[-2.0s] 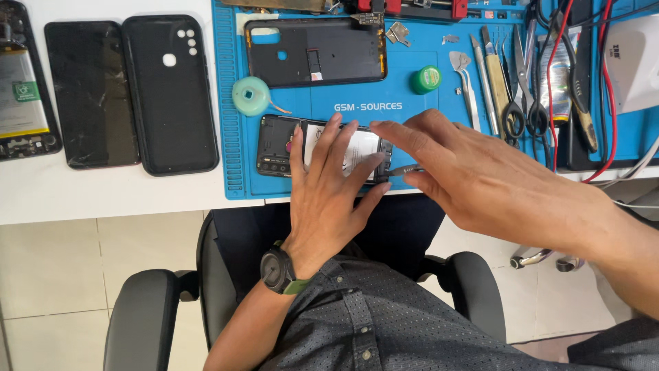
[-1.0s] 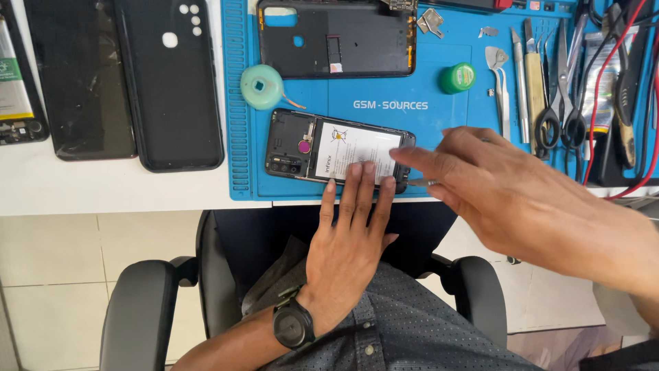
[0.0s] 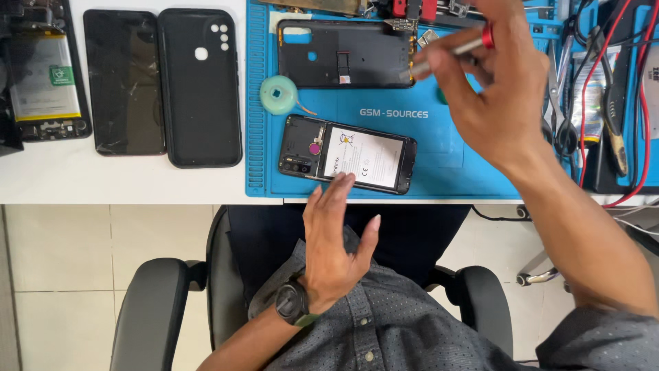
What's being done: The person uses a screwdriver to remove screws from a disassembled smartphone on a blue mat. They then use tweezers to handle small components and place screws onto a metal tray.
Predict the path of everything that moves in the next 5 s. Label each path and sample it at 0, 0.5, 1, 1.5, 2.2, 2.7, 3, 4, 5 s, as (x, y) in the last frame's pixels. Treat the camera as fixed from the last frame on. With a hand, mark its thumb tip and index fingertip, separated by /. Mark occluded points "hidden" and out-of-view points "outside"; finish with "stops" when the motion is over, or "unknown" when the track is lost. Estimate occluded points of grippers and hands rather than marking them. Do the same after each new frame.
red-capped precision screwdriver: (455, 52) (418, 39) (449, 171) (449, 175) (449, 195) (465, 186) (461, 191) (413, 185) (449, 184)
left hand: (376, 220)/(343, 185) (358, 205)/(313, 168) (384, 203)/(379, 191) (381, 199)/(382, 194) (389, 206)/(383, 186) (388, 221)/(386, 182) (384, 223)/(384, 181) (381, 230)/(383, 180) (382, 233)/(383, 180)
right hand: (428, 59)/(449, 15) (431, 19)/(440, 18) (441, 157)/(472, 134) (441, 165)/(473, 140) (433, 196)/(464, 163) (453, 182)/(481, 156) (446, 190)/(470, 164) (427, 194)/(417, 162) (457, 197)/(439, 165)

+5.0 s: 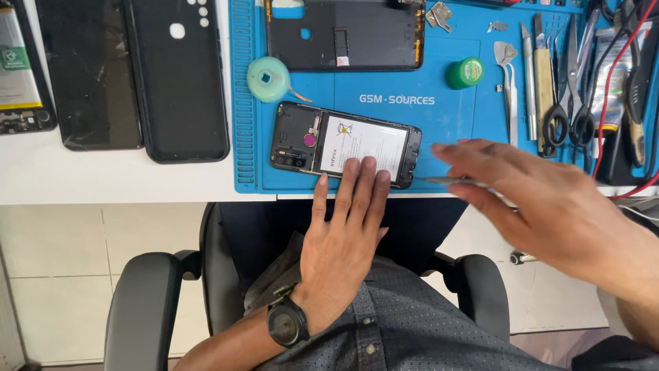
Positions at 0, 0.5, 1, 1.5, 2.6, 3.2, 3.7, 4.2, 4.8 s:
red-capped precision screwdriver: (458, 181) (475, 14) (508, 6) outside outside outside outside outside outside
left hand: (383, 227)/(385, 173) (420, 209)/(410, 150) (431, 206)/(409, 141) outside unknown
right hand: (466, 196)/(447, 161) (459, 4)/outside outside outside outside outside outside outside outside

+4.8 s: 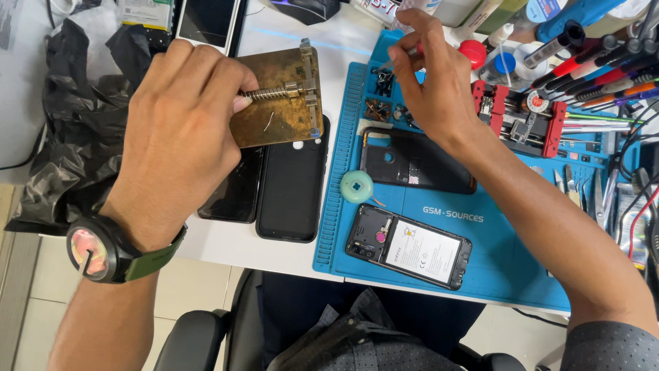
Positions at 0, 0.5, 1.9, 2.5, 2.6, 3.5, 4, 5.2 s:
red-capped precision screwdriver: (408, 55) (403, 55) (441, 61) (432, 88) (427, 87) (585, 174) (600, 228) (542, 268)
brass circuit board holder with spring: (268, 97) (267, 98) (275, 110) (280, 116) (280, 116) (408, 104) (412, 92) (404, 108)
left hand: (223, 92)/(243, 86) (219, 96)/(244, 88) (225, 99)/(249, 96) (224, 123)/(260, 110) (224, 122)/(258, 112) (380, 98)/(407, 75) (382, 97)/(413, 65) (455, 261)/(460, 256)
right hand: (393, 51)/(403, 18) (393, 52)/(402, 17) (439, 42)/(448, 29) (426, 57)/(422, 38) (418, 62)/(413, 46) (597, 143)/(613, 118) (622, 217)/(658, 195) (544, 259)/(589, 255)

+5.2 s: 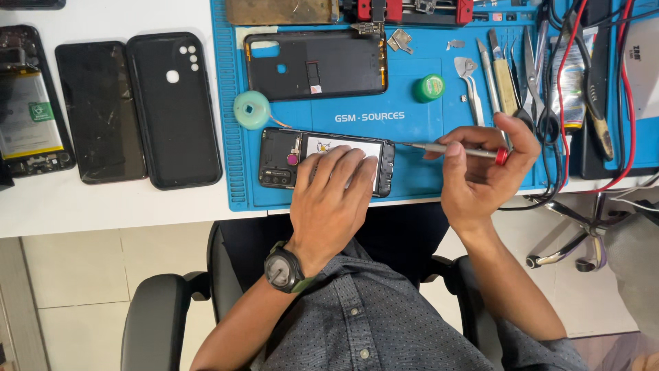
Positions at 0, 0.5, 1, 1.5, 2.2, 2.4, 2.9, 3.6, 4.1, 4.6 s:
red-capped precision screwdriver: (453, 150) (452, 152) (453, 152) (451, 153) (401, 147) (401, 147) (402, 141) (407, 132) (446, 122) hidden
left hand: (368, 168)/(372, 161) (368, 169)/(372, 159) (368, 168)/(372, 160) (368, 168)/(372, 161) (364, 177)/(369, 164) (361, 178)/(367, 163) (370, 184)/(376, 168) (381, 218)/(382, 186) (387, 222)/(384, 187) (400, 202)/(390, 164)
right hand: (456, 140)/(496, 121) (455, 140)/(493, 122) (456, 140)/(494, 126) (454, 143)/(490, 127) (405, 134)/(393, 110) (400, 130)/(380, 95) (412, 132)/(380, 94) (409, 136)/(377, 85) (449, 122)/(436, 95) (520, 146)/(502, 123)

